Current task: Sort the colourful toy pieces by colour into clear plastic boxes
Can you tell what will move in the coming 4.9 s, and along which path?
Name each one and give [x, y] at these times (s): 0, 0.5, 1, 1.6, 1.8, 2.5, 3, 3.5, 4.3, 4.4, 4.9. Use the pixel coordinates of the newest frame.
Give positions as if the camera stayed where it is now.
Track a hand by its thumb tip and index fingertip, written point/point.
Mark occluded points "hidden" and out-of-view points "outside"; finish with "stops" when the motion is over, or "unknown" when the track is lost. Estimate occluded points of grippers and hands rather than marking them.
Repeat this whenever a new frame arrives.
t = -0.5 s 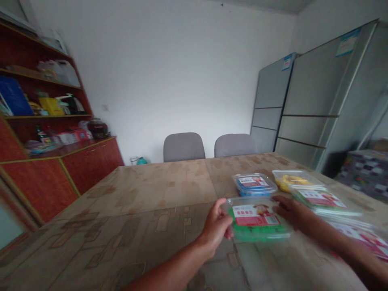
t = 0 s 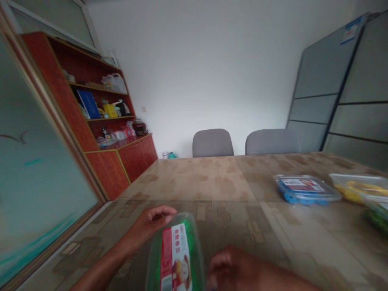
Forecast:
clear plastic box of green toy pieces: [176, 263] [167, 269] [191, 262] [200, 258] [203, 266] [198, 285] [198, 284] [189, 286] [186, 288] [186, 288] outside
clear plastic lid with red and white label: [175, 256] [169, 262] [192, 255] [201, 248] [203, 255] [196, 275] [196, 275] [186, 282] [183, 284] [183, 284] outside
left hand: [176, 217]/[178, 215] [168, 237]/[163, 244] [179, 233]/[174, 239] [179, 234]/[181, 217] [176, 254]/[183, 225] outside/[195, 236] outside/[195, 240] [191, 261]/[188, 252] [187, 252]/[185, 249] [187, 250]/[185, 250] [192, 264]/[190, 261]
right hand: [211, 278]/[216, 283] [200, 226]/[195, 221] [206, 221]/[204, 222] [210, 219]/[215, 232] [217, 231]/[231, 239] [216, 240]/[218, 247] [216, 239]/[218, 246] [205, 241]/[210, 245] [207, 240]/[202, 251] [208, 240]/[203, 251] [197, 254]/[204, 258]

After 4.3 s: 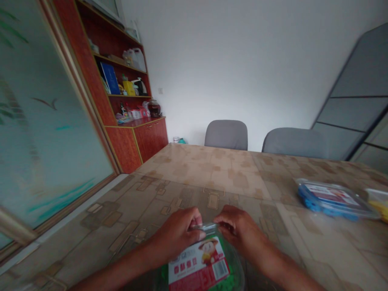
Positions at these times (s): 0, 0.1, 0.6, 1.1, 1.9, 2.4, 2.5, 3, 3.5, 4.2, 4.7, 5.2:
clear plastic box of green toy pieces: [202, 268] [202, 268] [204, 279] [217, 276] [220, 272] [217, 274] [216, 268] [214, 267] [215, 267] [217, 265] [222, 262] [223, 266]
clear plastic lid with red and white label: [198, 263] [198, 263] [202, 275] [218, 273] [220, 270] [218, 271] [217, 265] [214, 263] [215, 263] [218, 261] [223, 258] [226, 261]
left hand: [200, 234]/[198, 231] [200, 232]/[198, 232] [206, 246]/[204, 243] [189, 250]/[190, 244] [196, 237]/[189, 236] [197, 237]/[191, 234] [197, 229]/[192, 228] [193, 228]/[188, 225] [196, 230]/[186, 226] [196, 216]/[191, 223] [204, 225]/[201, 223] [207, 236]/[202, 225]
right hand: [221, 228]/[215, 237] [222, 228]/[216, 237] [213, 240]/[218, 244] [216, 240]/[217, 240] [221, 238]/[226, 236] [215, 240]/[223, 243] [214, 235]/[222, 238] [215, 231]/[218, 230] [213, 233]/[220, 232] [217, 233]/[223, 233] [216, 228]/[221, 227] [208, 225]/[210, 224]

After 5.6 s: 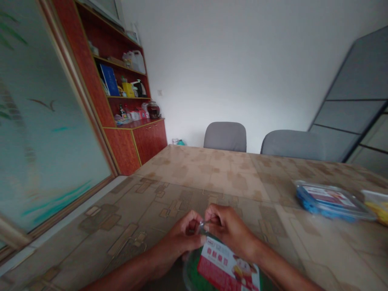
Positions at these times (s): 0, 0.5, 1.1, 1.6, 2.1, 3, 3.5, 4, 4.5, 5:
clear plastic box of green toy pieces: [224, 269] [229, 273] [232, 277] [231, 276] [221, 277] [219, 262] stops
clear plastic lid with red and white label: [227, 264] [232, 269] [235, 273] [232, 272] [233, 239] [207, 229] [201, 213] [202, 193] [206, 209] [208, 208]
left hand: [207, 240]/[201, 231] [204, 233]/[205, 236] [204, 233]/[207, 240] [209, 231]/[206, 238] [204, 225]/[202, 236] [197, 206]/[199, 214] [187, 195]/[187, 189] [174, 181]/[172, 184] [176, 183]/[180, 191] [181, 186]/[184, 192]
right hand: [208, 227]/[211, 228] [210, 232]/[212, 230] [208, 236]/[208, 234] [209, 231]/[210, 231] [234, 187]/[235, 192] [230, 182]/[225, 196] [213, 209]/[209, 210] [225, 189]/[223, 199] [231, 184]/[225, 200] [231, 183]/[227, 200]

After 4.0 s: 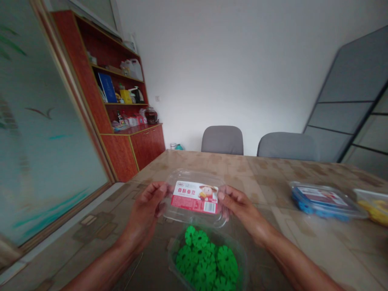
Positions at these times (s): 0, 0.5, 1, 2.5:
clear plastic box of green toy pieces: [208, 261] [208, 261] [208, 261] [218, 233]
clear plastic lid with red and white label: [195, 198] [199, 213] [201, 213] [116, 230]
left hand: [169, 187]/[168, 190] [172, 189]/[175, 196] [177, 191]/[180, 197] [189, 219]/[198, 204]
right hand: [219, 193]/[218, 202] [225, 187]/[220, 204] [225, 187]/[222, 204] [226, 208]/[235, 223]

